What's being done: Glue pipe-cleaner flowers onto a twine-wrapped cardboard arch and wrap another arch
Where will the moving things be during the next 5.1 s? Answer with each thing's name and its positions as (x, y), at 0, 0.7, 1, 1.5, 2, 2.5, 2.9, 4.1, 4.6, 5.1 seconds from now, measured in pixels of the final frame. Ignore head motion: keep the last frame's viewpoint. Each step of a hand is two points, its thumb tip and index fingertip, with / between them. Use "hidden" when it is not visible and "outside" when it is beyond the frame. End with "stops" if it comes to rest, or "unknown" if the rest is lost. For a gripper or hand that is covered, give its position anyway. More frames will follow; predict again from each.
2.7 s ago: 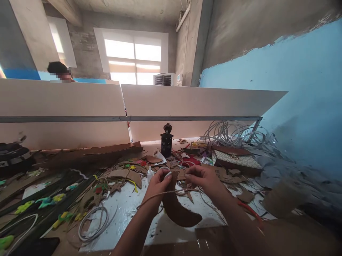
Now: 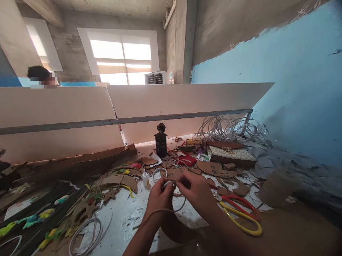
crescent-shaped cardboard piece: (172, 225) (171, 224) (171, 225) (170, 228) (170, 229) (169, 229) (169, 229) (152, 222) (147, 227) (147, 227)
length of jute twine: (171, 210) (172, 201) (172, 201) (172, 212) (173, 214) (172, 214) (172, 213) (163, 217) (165, 219) (164, 214)
left hand: (175, 181)/(174, 182) (173, 180)/(172, 182) (173, 182)/(171, 183) (173, 183)/(173, 184) (174, 184)/(174, 185) (176, 186)/(176, 187) (176, 186)/(175, 186) (167, 207)/(170, 206) (160, 200)/(165, 192) (163, 207)/(167, 204)
right hand: (179, 182)/(182, 188) (180, 182)/(181, 184) (180, 182)/(182, 185) (177, 185)/(178, 184) (177, 185)/(179, 186) (179, 187)/(179, 186) (179, 186)/(180, 186) (177, 204)/(179, 206) (178, 206)/(175, 206) (183, 203)/(178, 205)

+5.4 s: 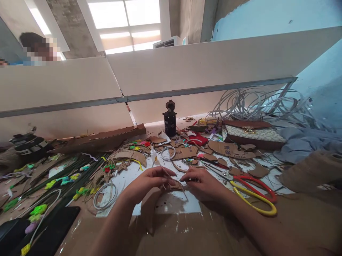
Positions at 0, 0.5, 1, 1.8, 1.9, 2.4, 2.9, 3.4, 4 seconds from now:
crescent-shaped cardboard piece: (153, 196) (156, 192) (161, 188) (164, 188) (163, 188) (166, 185) (171, 184) stops
length of jute twine: (172, 187) (169, 189) (166, 194) (171, 198) (171, 198) (173, 201) (177, 200) stops
left hand: (169, 182)/(174, 176) (169, 185)/(172, 180) (158, 190)/(156, 200) (164, 191)/(168, 193) (164, 192)/(168, 194) (166, 192)/(169, 194) (170, 193)/(180, 187) stops
right hand: (190, 183)/(180, 182) (192, 185)/(180, 183) (188, 187)/(179, 185) (187, 187)/(179, 187) stops

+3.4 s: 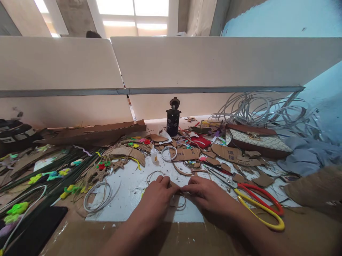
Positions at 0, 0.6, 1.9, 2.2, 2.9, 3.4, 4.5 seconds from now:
crescent-shaped cardboard piece: (174, 187) (175, 189) (141, 207) stops
length of jute twine: (177, 206) (178, 206) (162, 204) stops
left hand: (171, 196)/(180, 191) (171, 195)/(178, 193) (146, 183)/(146, 189) (145, 183)/(147, 189) (145, 180)/(146, 187) (143, 180)/(143, 190) (143, 181)/(147, 182)

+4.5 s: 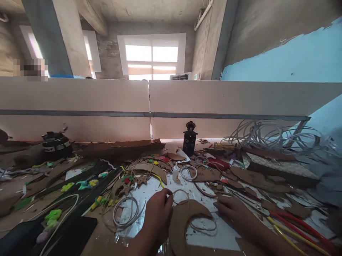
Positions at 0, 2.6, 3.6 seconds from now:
dark flip-lid water bottle: (189, 142) (187, 156) (214, 149)
printed cardboard scrap: (205, 175) hidden (231, 224)
left hand: (170, 195)/(172, 197) (166, 195)/(170, 193) (175, 190)/(176, 191)
right hand: (212, 201)/(224, 212) (182, 150)/(185, 146) (212, 150)/(209, 140)

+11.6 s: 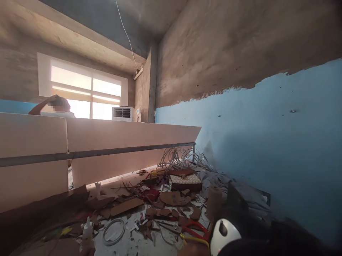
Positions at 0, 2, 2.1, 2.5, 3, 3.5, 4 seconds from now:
dark flip-lid water bottle: hidden hidden (146, 197) (128, 177) (129, 182) (127, 184) (126, 184)

